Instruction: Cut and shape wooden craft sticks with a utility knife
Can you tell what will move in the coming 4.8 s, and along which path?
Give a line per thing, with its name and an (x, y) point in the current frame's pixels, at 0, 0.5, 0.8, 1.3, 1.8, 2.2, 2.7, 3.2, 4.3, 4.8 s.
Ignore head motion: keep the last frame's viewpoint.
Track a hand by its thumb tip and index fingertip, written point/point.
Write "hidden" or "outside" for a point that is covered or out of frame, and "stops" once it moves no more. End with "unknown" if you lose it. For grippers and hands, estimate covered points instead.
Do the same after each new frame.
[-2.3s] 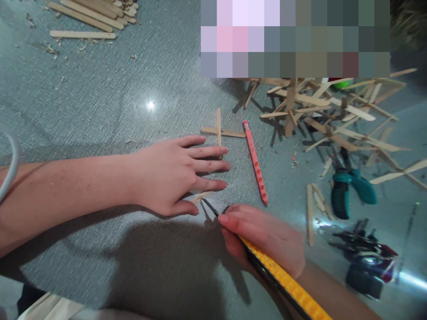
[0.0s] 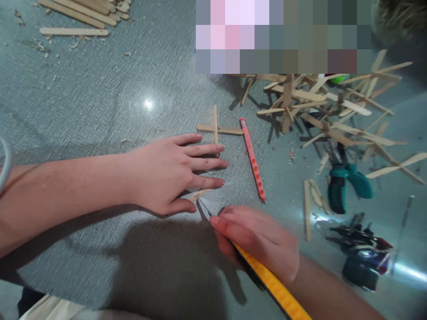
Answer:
yellow and black utility knife: (266, 276) (272, 272) (268, 270) (277, 291) (337, 276) (334, 281) (350, 260) (333, 265) (254, 203) (261, 187)
wooden craft stick: (197, 194) (197, 194) (196, 194) (196, 194) (201, 200) (204, 199) (205, 182) (204, 180) (199, 185) (197, 180)
left hand: (195, 208)/(222, 191) (194, 207)/(222, 191) (192, 206)/(221, 192) (193, 206)/(222, 190) (204, 214)/(191, 188) (203, 198)/(187, 203) (197, 176)/(184, 180) (198, 176)/(189, 179) (193, 186)/(184, 186) (183, 180)/(180, 178)
right hand: (220, 235)/(210, 243) (221, 229)/(208, 228) (220, 230)/(204, 234) (222, 237)/(207, 240) (245, 220)/(270, 209) (255, 207)/(273, 198) (263, 202)/(276, 187) (252, 204)/(269, 198) (240, 199)/(258, 182) (259, 184)/(277, 167)

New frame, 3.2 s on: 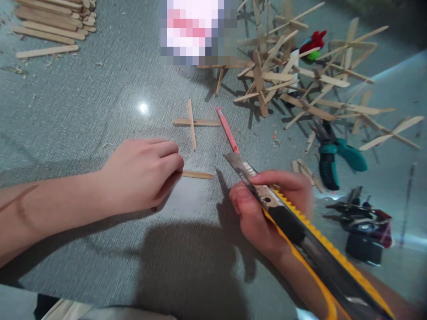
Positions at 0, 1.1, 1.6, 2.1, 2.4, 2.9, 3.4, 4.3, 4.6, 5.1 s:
yellow and black utility knife: (304, 238) (232, 190) (238, 174) (250, 200) (255, 213) (257, 242) (216, 225) (218, 223) (211, 230) (212, 225)
wooden craft stick: (186, 174) (184, 180) (183, 175) (187, 172) (184, 173) (183, 177) (187, 185) (187, 185) (188, 187) (188, 183)
left hand: (179, 171)/(174, 175) (176, 181)/(170, 183) (168, 177)/(168, 175) (166, 174)/(171, 172) (172, 170)/(177, 169) (170, 171)/(174, 174) (173, 172)/(178, 181) stops
right hand: (232, 190)/(245, 182) (220, 187)/(232, 169) (233, 171)/(251, 152) unknown

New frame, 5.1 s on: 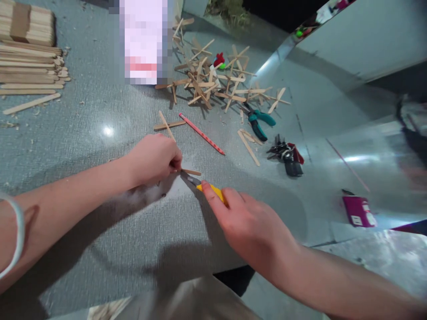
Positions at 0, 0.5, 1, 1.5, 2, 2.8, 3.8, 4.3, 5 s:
yellow and black utility knife: (210, 190) (207, 195) (218, 183) (239, 194) (240, 193) (243, 195) (217, 188) (234, 189) (246, 195)
wooden craft stick: (183, 171) (183, 168) (197, 154) (216, 177) (216, 181) (215, 183) (205, 155) (183, 123) (190, 172)
left hand: (168, 167)/(174, 172) (168, 166)/(175, 173) (183, 160)/(189, 160) (199, 187)/(206, 191) (201, 197)/(207, 204) (204, 199)/(205, 204) (194, 161)/(193, 165) (173, 129)/(177, 125) (182, 166)/(186, 171)
right hand: (228, 203)/(203, 186) (219, 203)/(201, 185) (219, 189)/(224, 173) (237, 195)/(238, 188) (239, 193)/(241, 185) (244, 195)/(244, 183) (215, 194)/(221, 180) (229, 196)/(229, 181) (247, 199)/(235, 200)

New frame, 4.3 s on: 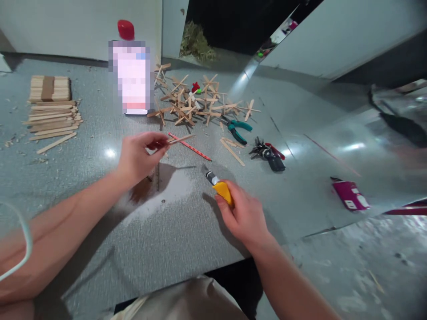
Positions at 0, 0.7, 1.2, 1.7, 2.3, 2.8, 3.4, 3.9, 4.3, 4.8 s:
yellow and black utility knife: (222, 189) (232, 193) (222, 202) (209, 201) (208, 199) (206, 198) (200, 195) (198, 190) stops
wooden craft stick: (172, 142) (185, 180) (184, 176) (185, 172) stops
left hand: (165, 148)/(168, 144) (178, 176)/(182, 180) (174, 178)/(175, 181) (174, 178)/(174, 182) (175, 178)/(174, 182) (176, 178)/(174, 181) (173, 175)/(173, 181) (174, 174)/(174, 181) (175, 174)/(174, 180) (178, 172)/(173, 179)
right hand: (218, 195)/(218, 183) (232, 196)/(225, 199) (221, 211)/(212, 193) (211, 209)/(199, 186) (209, 207)/(197, 180) (208, 206)/(196, 180) (206, 206)/(195, 183) (205, 207)/(194, 182) (202, 210)/(190, 183) (202, 205)/(189, 181)

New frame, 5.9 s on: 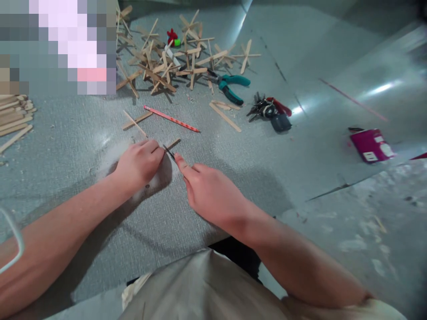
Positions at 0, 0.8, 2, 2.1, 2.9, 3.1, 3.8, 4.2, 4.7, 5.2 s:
yellow and black utility knife: (181, 167) (181, 169) (177, 169) (176, 171) (174, 176) (175, 170) (177, 179) (180, 180) (194, 159) (195, 151)
left hand: (158, 154)/(156, 162) (157, 154)/(157, 161) (161, 158)/(158, 149) (161, 158)/(159, 146) (156, 150)/(155, 154) (157, 151)/(155, 154) (158, 152)/(154, 159) (160, 152)/(156, 159) (157, 148)/(155, 154) (159, 148)/(157, 151)
right hand: (190, 182)/(174, 156) (187, 184)/(175, 160) (180, 179)/(172, 156) (180, 179)/(173, 156) (184, 182)/(171, 155) (183, 181)/(169, 156) (175, 188)/(166, 176) (175, 189)/(168, 177) (191, 169)/(185, 155) (190, 157)/(187, 142)

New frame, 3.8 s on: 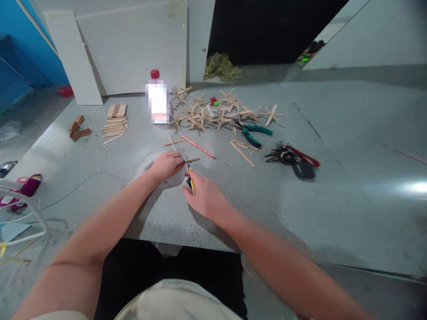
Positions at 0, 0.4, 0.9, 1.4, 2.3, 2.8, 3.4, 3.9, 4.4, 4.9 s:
yellow and black utility knife: (190, 181) (191, 182) (205, 170) (208, 165) (214, 161) (215, 161) (208, 164) (209, 165) (202, 179) (198, 187)
wooden craft stick: (187, 162) (189, 162) (187, 158) (189, 157) (189, 181) (188, 179) (187, 187) (185, 186) (183, 174) (181, 169)
left hand: (184, 162)/(180, 167) (185, 162)/(182, 167) (184, 158)/(182, 163) (185, 158)/(184, 162) (184, 180)/(182, 182) (184, 179)/(183, 181) (181, 184)/(180, 186) (182, 185)/(183, 187) (177, 174)/(180, 177) (177, 169)/(177, 175)
right hand: (186, 186)/(183, 178) (186, 186)/(185, 179) (201, 175)/(200, 166) (203, 169)/(204, 158) (206, 164)/(210, 155) (209, 167)/(211, 156) (202, 170)/(204, 160) (204, 175)/(203, 163) (201, 188)/(198, 166) (198, 196)/(190, 177)

